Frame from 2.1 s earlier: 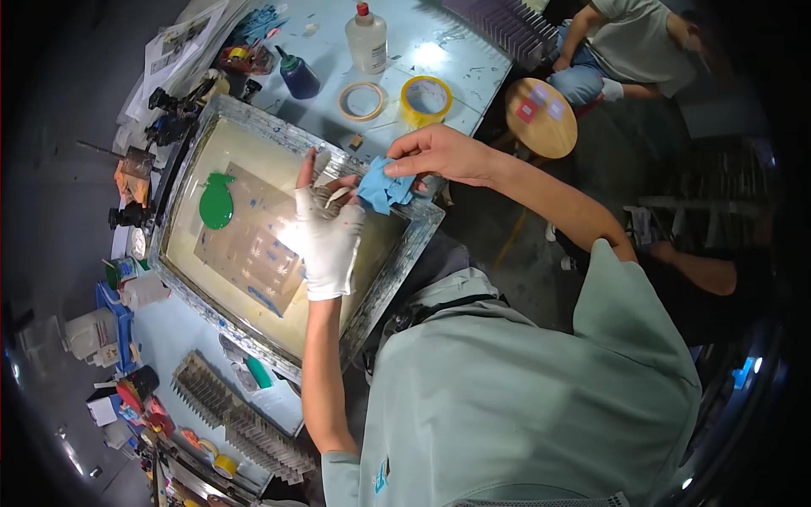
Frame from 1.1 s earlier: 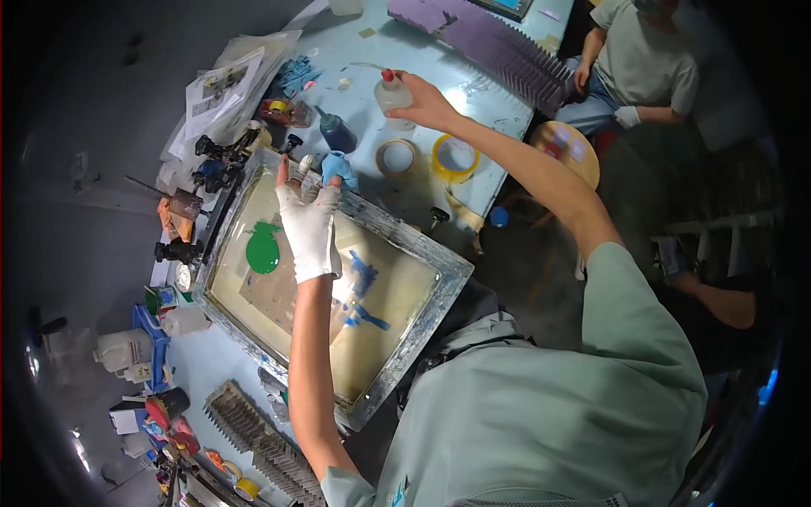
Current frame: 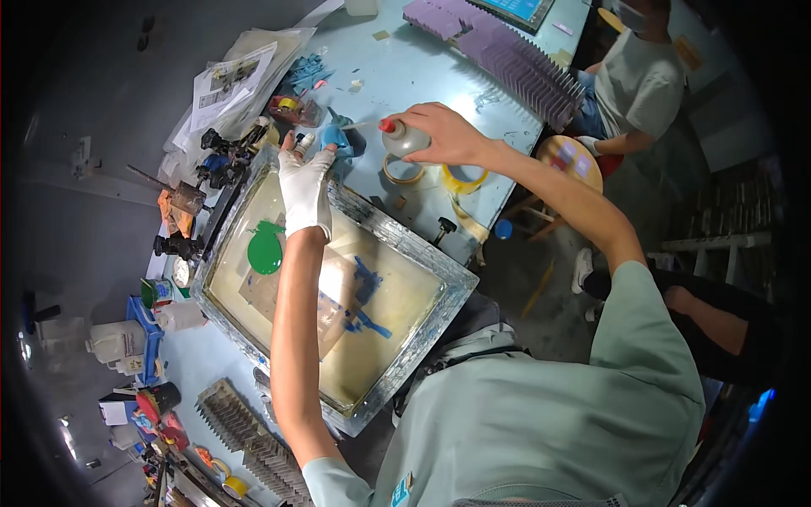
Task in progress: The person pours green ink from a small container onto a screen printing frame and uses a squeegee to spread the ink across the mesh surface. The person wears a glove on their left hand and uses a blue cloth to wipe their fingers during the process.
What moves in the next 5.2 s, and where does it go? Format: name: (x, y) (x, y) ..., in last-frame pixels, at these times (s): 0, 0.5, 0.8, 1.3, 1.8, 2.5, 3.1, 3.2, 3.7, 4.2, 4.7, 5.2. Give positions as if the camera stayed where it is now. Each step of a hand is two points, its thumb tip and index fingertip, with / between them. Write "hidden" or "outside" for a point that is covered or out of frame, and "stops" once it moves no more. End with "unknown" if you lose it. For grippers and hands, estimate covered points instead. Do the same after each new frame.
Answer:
blue cloth: (333, 138) (345, 178) (359, 229) (362, 295) (352, 308) (345, 314) (340, 324) (343, 337) (345, 349) (340, 351) (338, 351) (334, 349)
clear solvent bottle with red cap: (405, 137) (391, 99) (388, 107) stops
left hand: (332, 148)/(294, 133) (339, 192)/(294, 161) (356, 246)/(299, 211) (364, 356)/(342, 291) (433, 360)/(347, 311) (440, 375)/(348, 316) (440, 380)/(360, 329) (438, 384)/(367, 336) (338, 453)/(349, 326) (294, 433)/(350, 336) (292, 427)/(348, 343) (305, 430)/(342, 339)
right hand: (407, 156)/(389, 117) (381, 103)/(392, 69) (373, 236)/(357, 219) (368, 309)/(366, 294) (356, 323)/(347, 306) (352, 327)/(343, 315) (352, 335)/(339, 328) (355, 344)/(342, 336) (359, 346)/(344, 341) (355, 357)/(344, 350) (357, 358)/(343, 356) (351, 353)/(337, 348)

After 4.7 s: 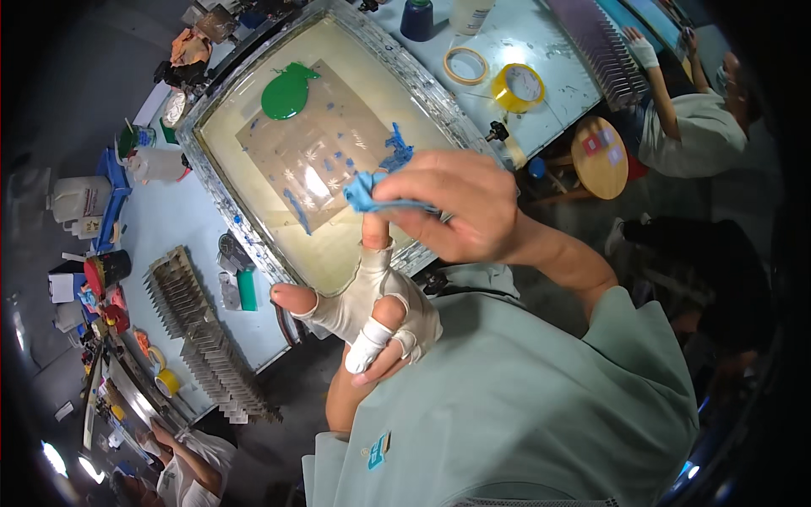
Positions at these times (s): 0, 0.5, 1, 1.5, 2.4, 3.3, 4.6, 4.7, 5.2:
blue cloth: (374, 195) (370, 189) (380, 210) (380, 205) (396, 220) (428, 269) (424, 282) (421, 290) (416, 295)
left hand: (264, 302)/(390, 189) (287, 306)/(373, 191) (460, 302)/(374, 190) (453, 281)/(369, 177) (346, 327)/(314, 187) (399, 321)/(288, 227) (395, 304)/(296, 218) (389, 302)/(300, 223) (357, 313)/(265, 219)
right hand: (391, 216)/(384, 199) (388, 204)/(381, 185) (400, 211)/(392, 191) (401, 207)/(392, 190) (401, 241)/(393, 214) (417, 294)/(417, 277) (418, 306)/(415, 284) (416, 317)/(413, 296) (412, 319)/(408, 298)

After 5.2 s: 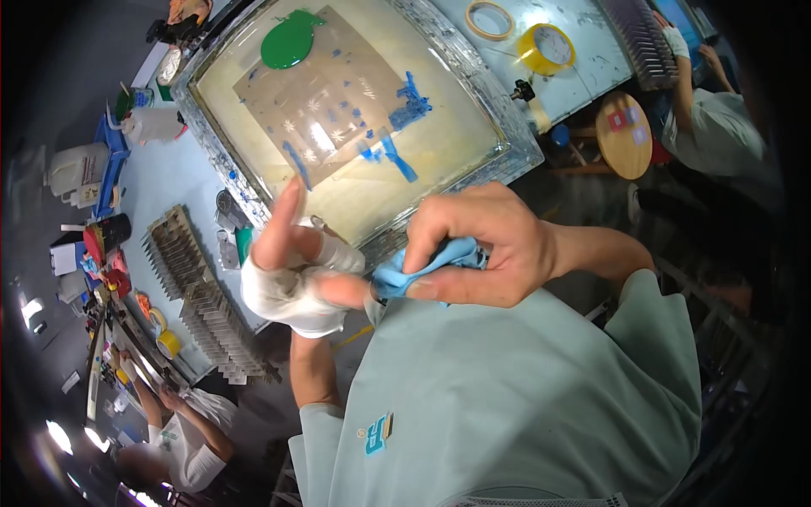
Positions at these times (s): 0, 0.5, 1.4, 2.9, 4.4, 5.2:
blue cloth: (424, 264) (395, 184) (404, 159) hidden hidden hidden
green squeegee with metal handle: (236, 248) (236, 248) (236, 248) (215, 285) (294, 39) (303, 23)
translucent plastic squeeze bottle: (155, 124) (155, 124) (155, 124) (155, 124) (198, 103) (202, 100)
left hand: (355, 282)/(256, 171) (301, 211)/(385, 158) (434, 321)/(396, 186) (222, 308)/(209, 252) (210, 125)/(171, 97) (213, 117)/(178, 92)
right hand: (418, 292)/(415, 267) (405, 201)/(402, 173) (410, 173)/(410, 152) (269, 271)/(256, 237) (324, 40)/(305, 32) (318, 19)/(312, 11)

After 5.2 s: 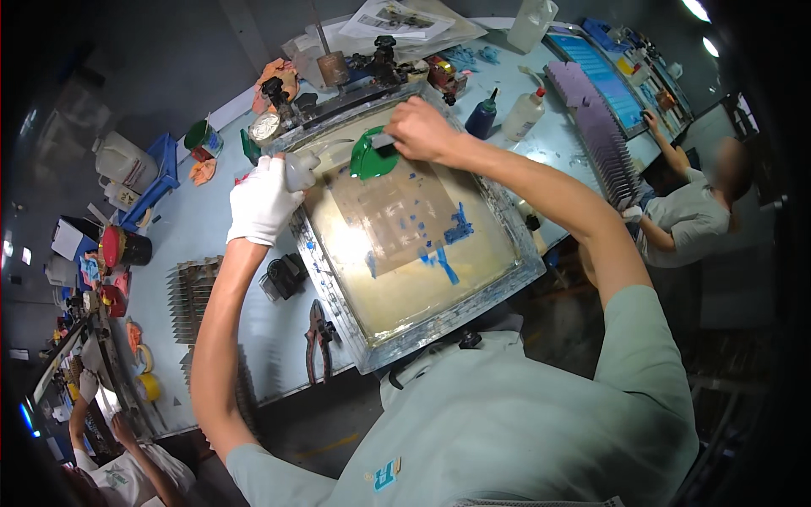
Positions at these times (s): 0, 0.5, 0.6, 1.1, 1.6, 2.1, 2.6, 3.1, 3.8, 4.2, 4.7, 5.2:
green squeegee with metal handle: (383, 143) (391, 163) (392, 163) (390, 146) (345, 158) (383, 132) (372, 150) (381, 173) (362, 129) (365, 126) (386, 136) (326, 142)
translucent plastic squeeze bottle: (295, 172) (297, 176) (298, 175) (290, 173) (222, 196) (235, 206) stops
left hand: (298, 192)/(280, 155) (300, 197)/(286, 158) (300, 196)/(286, 159) (296, 191)/(271, 156) (240, 192)/(214, 192) (276, 325)/(254, 305) (279, 346)/(266, 325) stops
right hand: (397, 143)/(394, 136) (410, 165)/(403, 159) (409, 165)/(403, 159) (409, 149)/(403, 137) (365, 153)/(357, 146) (394, 138)/(397, 127) (391, 150)/(388, 140) (408, 171)/(391, 159) (371, 138)/(380, 129) (371, 133)/(376, 121) (400, 128)/(385, 121) (339, 146)/(341, 132)

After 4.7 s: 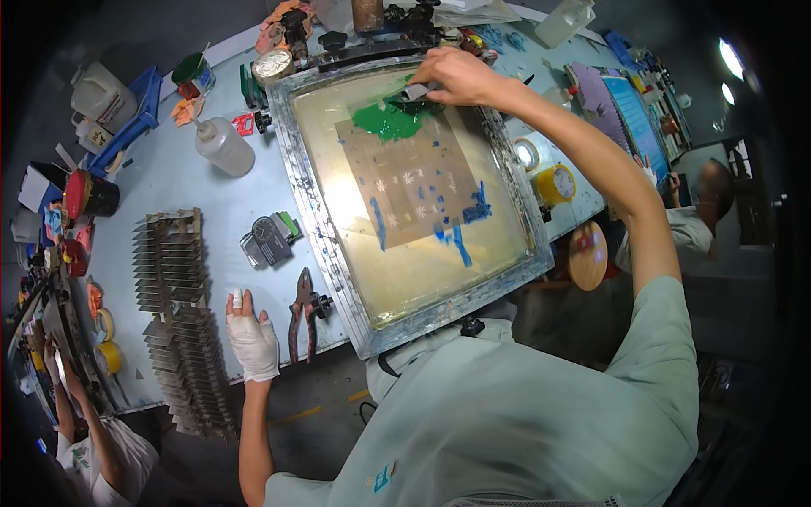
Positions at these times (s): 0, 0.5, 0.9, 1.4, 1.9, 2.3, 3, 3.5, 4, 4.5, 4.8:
green squeegee with metal handle: (413, 96) (345, 90) (368, 103) (392, 91) (391, 141) (415, 113) (394, 78) (354, 126) (382, 102) (411, 112) (415, 107)
translucent plastic squeeze bottle: (224, 147) (224, 147) (224, 147) (224, 147) (224, 147) (224, 147) (224, 147) (215, 135) (280, 119) (313, 120) (311, 121)
right hand: (429, 91)/(413, 80) (358, 97)/(361, 83) (397, 90)/(370, 89) (400, 99)/(405, 87) (418, 137)/(404, 120) (437, 123)/(424, 107) (408, 90)/(416, 85) (383, 119)/(369, 115) (399, 117)/(398, 107) (425, 125)/(417, 110) (432, 116)/(427, 104)

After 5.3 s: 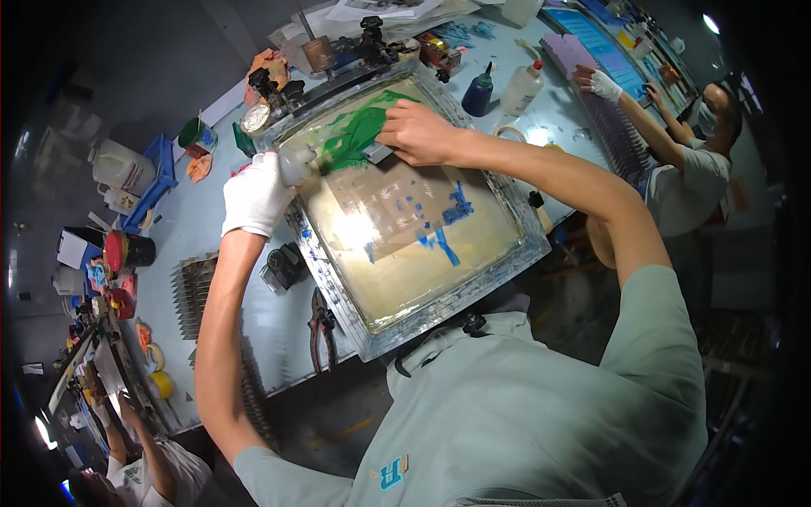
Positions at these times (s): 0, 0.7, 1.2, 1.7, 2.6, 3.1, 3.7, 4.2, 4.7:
green squeegee with metal handle: (378, 151) (374, 134) (337, 148) (354, 120) (378, 133) (439, 106) (434, 86) (440, 114) (399, 104)
green squeegee with metal handle: (245, 141) (245, 141) (245, 141) (245, 141) (245, 141) (238, 144) (340, 112) (514, 152) (509, 151)
translucent plastic squeeze bottle: (294, 165) (270, 167) (225, 206) (227, 203) (203, 206) (203, 206) (203, 206) hidden hidden
left hand: (293, 185)/(274, 162) (278, 189)/(251, 161) (237, 200)/(211, 202) (232, 195)/(203, 200) (242, 152)/(230, 154) (227, 150)/(225, 160) (292, 137)/(300, 141) (441, 98)/(454, 94) (384, 96)/(381, 93)
right hand: (398, 152)/(380, 141) (395, 136)/(389, 127) (359, 137)/(348, 132) (365, 122)/(371, 114) (392, 137)/(385, 123) (433, 94)/(461, 106) (428, 104)/(421, 110) (511, 166)/(500, 166) (501, 163)/(489, 164)

